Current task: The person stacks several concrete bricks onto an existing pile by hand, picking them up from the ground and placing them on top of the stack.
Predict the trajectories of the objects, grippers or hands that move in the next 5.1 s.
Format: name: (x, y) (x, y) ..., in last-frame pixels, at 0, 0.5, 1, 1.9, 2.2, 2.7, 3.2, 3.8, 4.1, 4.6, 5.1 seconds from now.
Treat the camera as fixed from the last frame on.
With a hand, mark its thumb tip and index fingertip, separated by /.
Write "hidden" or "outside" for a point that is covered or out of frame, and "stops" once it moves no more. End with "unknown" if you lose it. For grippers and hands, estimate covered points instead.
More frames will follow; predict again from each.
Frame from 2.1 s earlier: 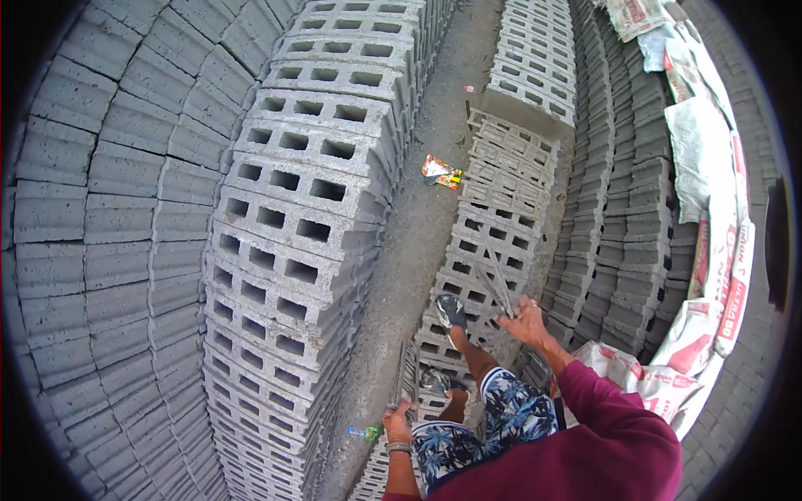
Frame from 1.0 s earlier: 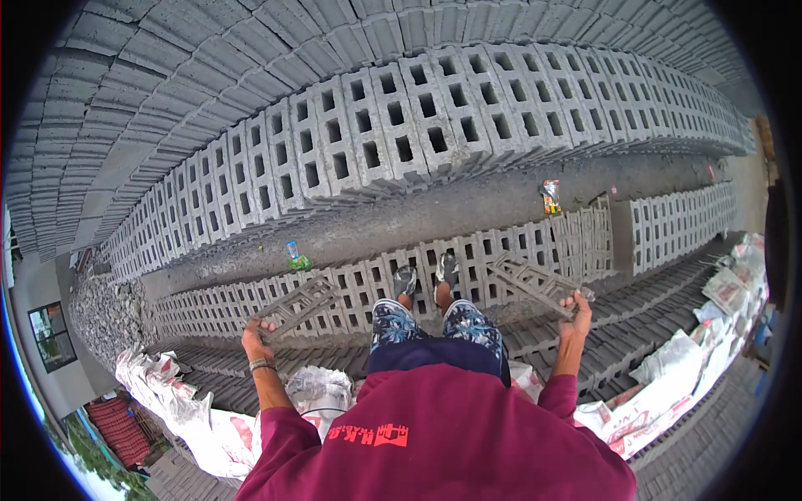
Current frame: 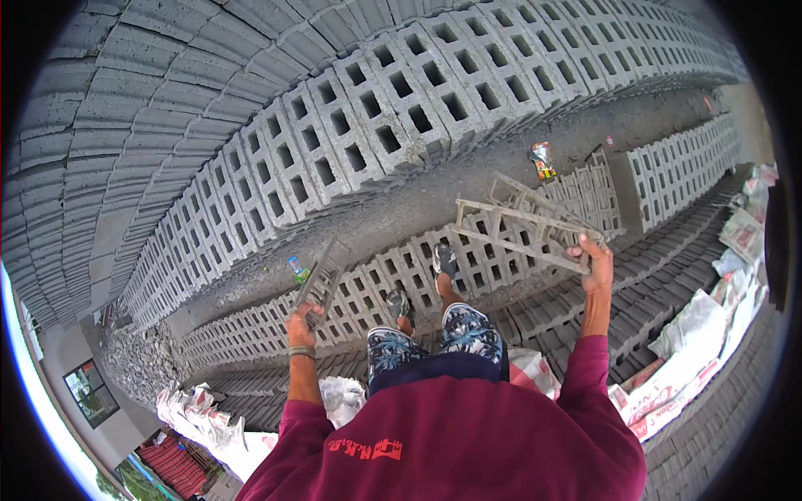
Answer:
bundle of gray ladder-shaped mold frames: (321, 281) (281, 322) (305, 292) (315, 301) (266, 339) (311, 314) (248, 389) (204, 390) (194, 376) (164, 365) (156, 366)
bundle of gray ladder-shaped mold frames: (526, 228) (654, 235) (530, 260) (509, 257) (643, 236) (372, 292) (253, 370) (203, 386) (193, 373) (163, 364) (155, 364)
left hand: (306, 304)/(309, 303) (308, 299)/(310, 301) (283, 305)/(286, 303) (297, 310)/(300, 311) (266, 326)/(269, 327) (327, 318)/(334, 312) (251, 384)/(257, 377) (198, 384)/(205, 379) (181, 374)/(190, 371) (139, 376)/(147, 372) (137, 376)/(141, 367)
right hand: (581, 238)/(583, 235) (608, 218)/(613, 220) (578, 252)/(578, 253) (567, 247)/(569, 245) (610, 230)/(617, 234) (371, 343)/(386, 326) (262, 375)/(270, 365) (210, 388)/(209, 376) (192, 356)/(199, 354) (188, 361)/(194, 358) (169, 348)/(173, 344)

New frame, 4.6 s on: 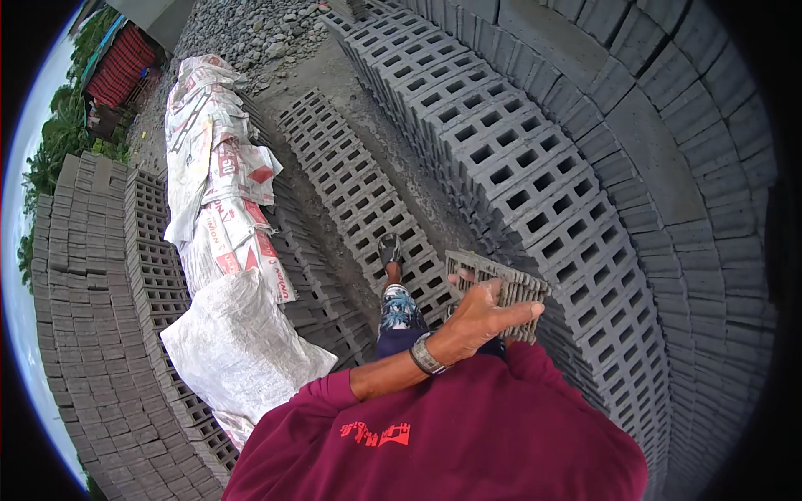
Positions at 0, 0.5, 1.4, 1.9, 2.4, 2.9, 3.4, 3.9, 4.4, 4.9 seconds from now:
bundle of gray ladder-shaped mold frames: (495, 294) (384, 157) (413, 74) (418, 71) (422, 66) (422, 66) hidden hidden hidden hidden
bundle of gray ladder-shaped mold frames: (499, 297) (393, 157) (413, 74) (418, 71) (422, 66) (422, 66) hidden hidden hidden hidden
left hand: (535, 306)/(522, 301) (365, 109)/(381, 116) (383, 91)/(388, 98) (382, 93)/(385, 104) (344, 200)/(335, 201) (506, 264)/(502, 263) (541, 348)/(535, 341) (571, 411)/(566, 405) (593, 469)/(591, 463) (596, 477)/(594, 473)
right hand: (466, 301)/(462, 299) (412, 174)/(416, 178) (432, 64)/(434, 66) (425, 64)/(433, 60) (465, 359)/(464, 359) (413, 435)/(410, 430) (458, 468)/(455, 463) outside outside outside

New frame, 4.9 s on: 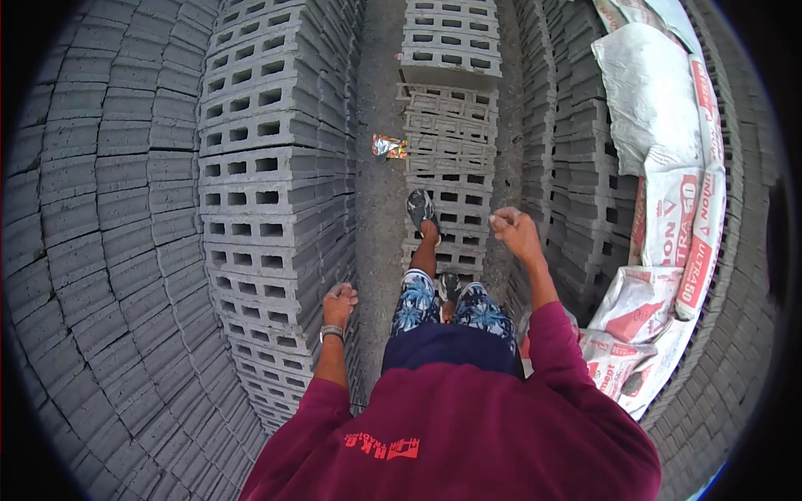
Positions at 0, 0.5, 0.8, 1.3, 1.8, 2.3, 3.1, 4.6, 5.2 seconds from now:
bundle of gray ladder-shaped mold frames: (450, 157) (450, 157) (446, 165) (436, 150) (397, 138) (370, 133) (359, 129) (334, 392) (332, 339)
bundle of gray ladder-shaped mold frames: (450, 115) (450, 115) (450, 115) (450, 115) (445, 123) (449, 116) (437, 103) outside (411, 165)
left hand: (350, 281)/(352, 282) (407, 172)/(400, 174) (409, 165)/(399, 168) (411, 152)/(403, 155) (401, 133)/(402, 137) (363, 142)/(368, 148) (357, 144)/(361, 147) (336, 377)/(341, 374) (335, 342)/(341, 344)
right hand: (493, 218)/(495, 218) (440, 175)/(440, 178) (438, 163)/(439, 166) (445, 156)/(445, 160) (411, 120)/(419, 122) (408, 107)/(417, 110) (391, 99)/(402, 100) outside (424, 97)/(433, 93)

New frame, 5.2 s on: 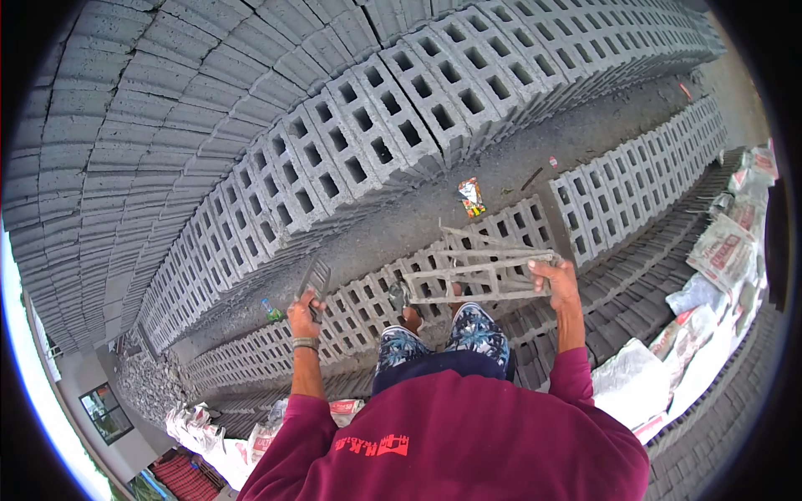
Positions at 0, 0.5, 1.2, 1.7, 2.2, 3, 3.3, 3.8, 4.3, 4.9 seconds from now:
bundle of gray ladder-shaped mold frames: (313, 286) (267, 338) (264, 359) (291, 336) (245, 400) (209, 403) (195, 405) (176, 402) (156, 393) (149, 378)
bundle of gray ladder-shaped mold frames: (479, 269) (686, 229) (495, 278) (399, 271) (262, 370) (214, 393) (198, 397) (180, 397) (160, 387) (152, 374)
left hand: (311, 287)/(312, 292) (275, 322)/(278, 323) (241, 364)/(245, 364) (282, 322)/(287, 322) (242, 394)/(248, 390) (204, 406)/(208, 402) (190, 405)/(192, 400) (155, 414)/(159, 407) (138, 400)/(141, 395) (140, 391)/(143, 387)
right hand: (535, 268)/(541, 270) (629, 219)/(634, 226) (522, 270)/(528, 271) (366, 329)/(371, 325) (253, 389)/(261, 383) (210, 406)/(212, 396) (192, 406)/(193, 397) (189, 390)/(195, 388) (167, 384)/(173, 384) (152, 364)/(154, 360)

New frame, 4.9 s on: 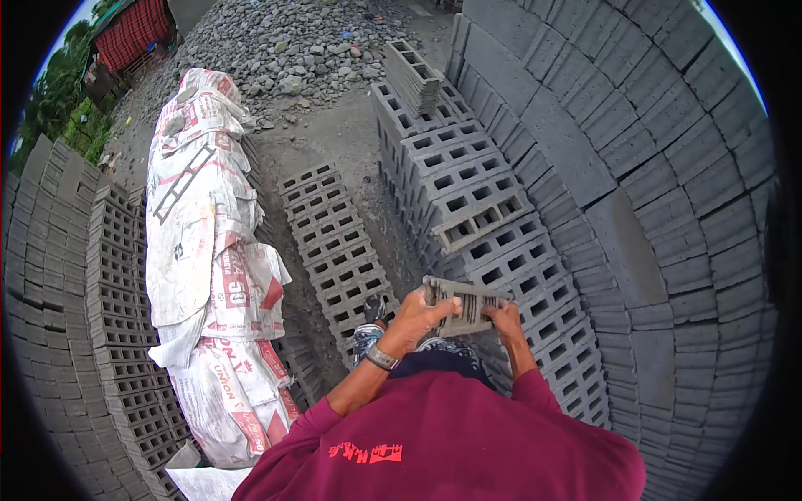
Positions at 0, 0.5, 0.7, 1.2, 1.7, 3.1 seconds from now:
bundle of gray ladder-shaped mold frames: (482, 220) (482, 220) (482, 220) (483, 223) (485, 232) (323, 132)
bundle of gray ladder-shaped mold frames: (482, 220) (482, 220) (482, 220) (483, 223) (485, 232) (323, 132)
bundle of gray ladder-shaped mold frames: (466, 307) (481, 240) (492, 226) (489, 225) (485, 233) (323, 131)
bundle of gray ladder-shaped mold frames: (466, 307) (481, 240) (492, 226) (489, 225) (485, 233) (323, 131)
left hand: (460, 301)/(457, 298) (437, 253)/(419, 273) (452, 241)/(436, 259) (453, 242)/(428, 240) (461, 239)/(455, 242) (283, 139)/(285, 142)
right hand: (486, 308)/(487, 303) (502, 230)/(514, 232) (508, 216)/(517, 217) (526, 206)/(532, 201) (522, 209)/(525, 208) (368, 116)/(372, 121)

